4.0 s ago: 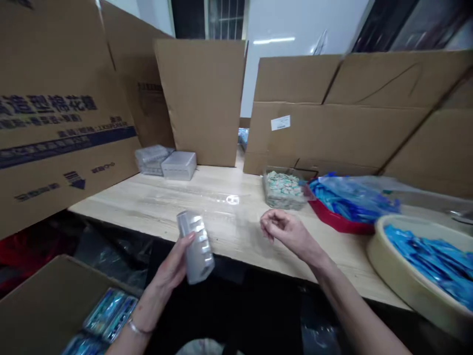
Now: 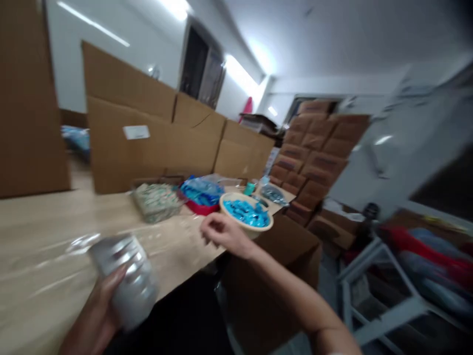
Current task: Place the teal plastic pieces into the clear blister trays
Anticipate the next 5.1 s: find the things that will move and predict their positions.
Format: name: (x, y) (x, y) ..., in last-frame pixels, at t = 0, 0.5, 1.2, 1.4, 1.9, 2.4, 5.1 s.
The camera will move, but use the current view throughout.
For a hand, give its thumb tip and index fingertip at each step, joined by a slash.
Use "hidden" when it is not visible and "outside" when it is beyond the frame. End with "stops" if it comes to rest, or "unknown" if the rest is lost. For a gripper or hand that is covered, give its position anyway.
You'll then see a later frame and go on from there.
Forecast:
stack of clear blister trays: (126, 279) (113, 295) (151, 291) (150, 292) (151, 293) (148, 293) outside
left hand: (122, 268)/(127, 255) (110, 278)/(126, 268) (159, 274)/(154, 260) (159, 273)/(154, 261) (157, 272)/(156, 261) (157, 274)/(153, 260) (100, 189)/(98, 192)
right hand: (199, 233)/(199, 237) (190, 245)/(188, 249) (152, 258)/(152, 263) (151, 259)/(151, 265) (150, 259)/(151, 264) (150, 258)/(150, 267) (217, 239)/(213, 232)

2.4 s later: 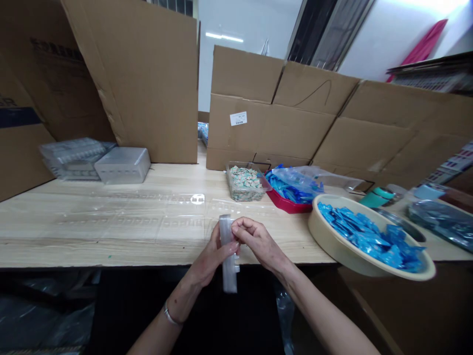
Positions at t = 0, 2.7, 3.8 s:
stack of clear blister trays: (229, 253) (145, 148) hidden
clear plastic bag: (310, 178) (310, 178) (333, 177)
left hand: (238, 244)/(236, 230) (211, 164)/(210, 165) (298, 184)/(297, 174)
right hand: (234, 227)/(233, 234) (302, 244)/(298, 233) (350, 288)/(338, 273)

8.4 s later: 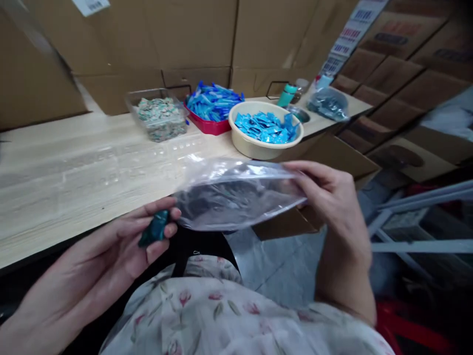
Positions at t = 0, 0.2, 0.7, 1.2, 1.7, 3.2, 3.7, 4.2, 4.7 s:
clear plastic bag: (238, 194) (254, 215) (245, 227) (237, 239) (243, 234) stops
handful of teal plastic pieces: (154, 229) (197, 222) (190, 217) (198, 208) (158, 192) (172, 181) (192, 166) (190, 167) (176, 173)
teal plastic piece: hidden hidden hidden hidden hidden (242, 126) (285, 69) hidden hidden
left hand: (140, 226)/(158, 200) (193, 212)/(204, 204) (193, 211)/(198, 205) (194, 201)/(204, 196) (151, 185)/(161, 177) (176, 174)/(178, 165) (187, 158)/(194, 153) (184, 158)/(189, 155) (189, 168)/(189, 164)
right hand: (295, 174)/(285, 165) (292, 224)/(286, 224) unknown

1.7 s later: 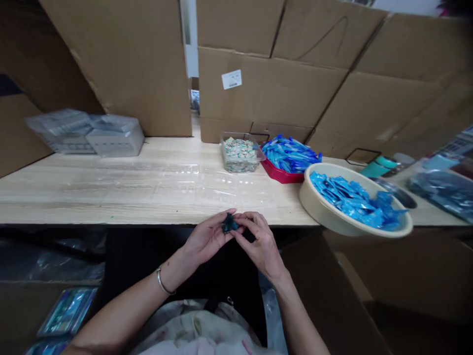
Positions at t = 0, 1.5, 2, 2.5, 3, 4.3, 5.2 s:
handful of teal plastic pieces: (230, 224) (242, 219) (265, 213) (263, 213) (247, 212) hidden hidden
teal plastic piece: hidden (333, 196) (406, 157) hidden hidden hidden hidden
teal plastic piece: hidden hidden hidden hidden (261, 209) (273, 199) (271, 196)
left hand: (227, 215)/(236, 211) (249, 214)/(252, 206) (263, 204)/(270, 201) (259, 202)/(266, 202) (260, 212)/(261, 209) (244, 222)/(250, 219) (254, 203)/(256, 199)
right hand: (236, 231)/(233, 220) (342, 202)/(342, 195) (387, 157)/(382, 158) (273, 211)/(268, 202) (264, 214)/(260, 206) (274, 200)/(271, 200) (258, 205)/(257, 202)

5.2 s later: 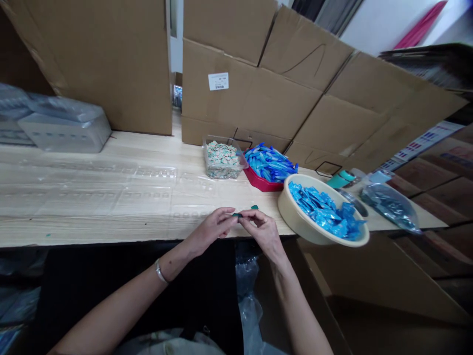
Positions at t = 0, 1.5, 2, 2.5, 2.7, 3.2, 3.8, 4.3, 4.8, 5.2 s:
teal plastic piece: (236, 216) (234, 222) (250, 208) stops
teal plastic piece: hidden hidden hidden hidden hidden hidden hidden (234, 218) (234, 227) (247, 212)
left hand: (237, 218)/(238, 211) (232, 222)/(233, 219) (226, 232)/(236, 226) (224, 234)/(233, 232) (224, 234)/(233, 232) (220, 205)/(231, 209) (218, 199)/(233, 204) (232, 218)/(234, 214) (232, 226)/(235, 224) (233, 228)/(237, 226)
right hand: (241, 219)/(240, 215) (239, 225)/(238, 219) (255, 210)/(249, 208) (254, 209)/(247, 209) (253, 212)/(247, 212) (249, 212)/(245, 207) (228, 224)/(224, 217) (236, 218)/(239, 213) (240, 229)/(239, 224) (249, 216)/(246, 211)

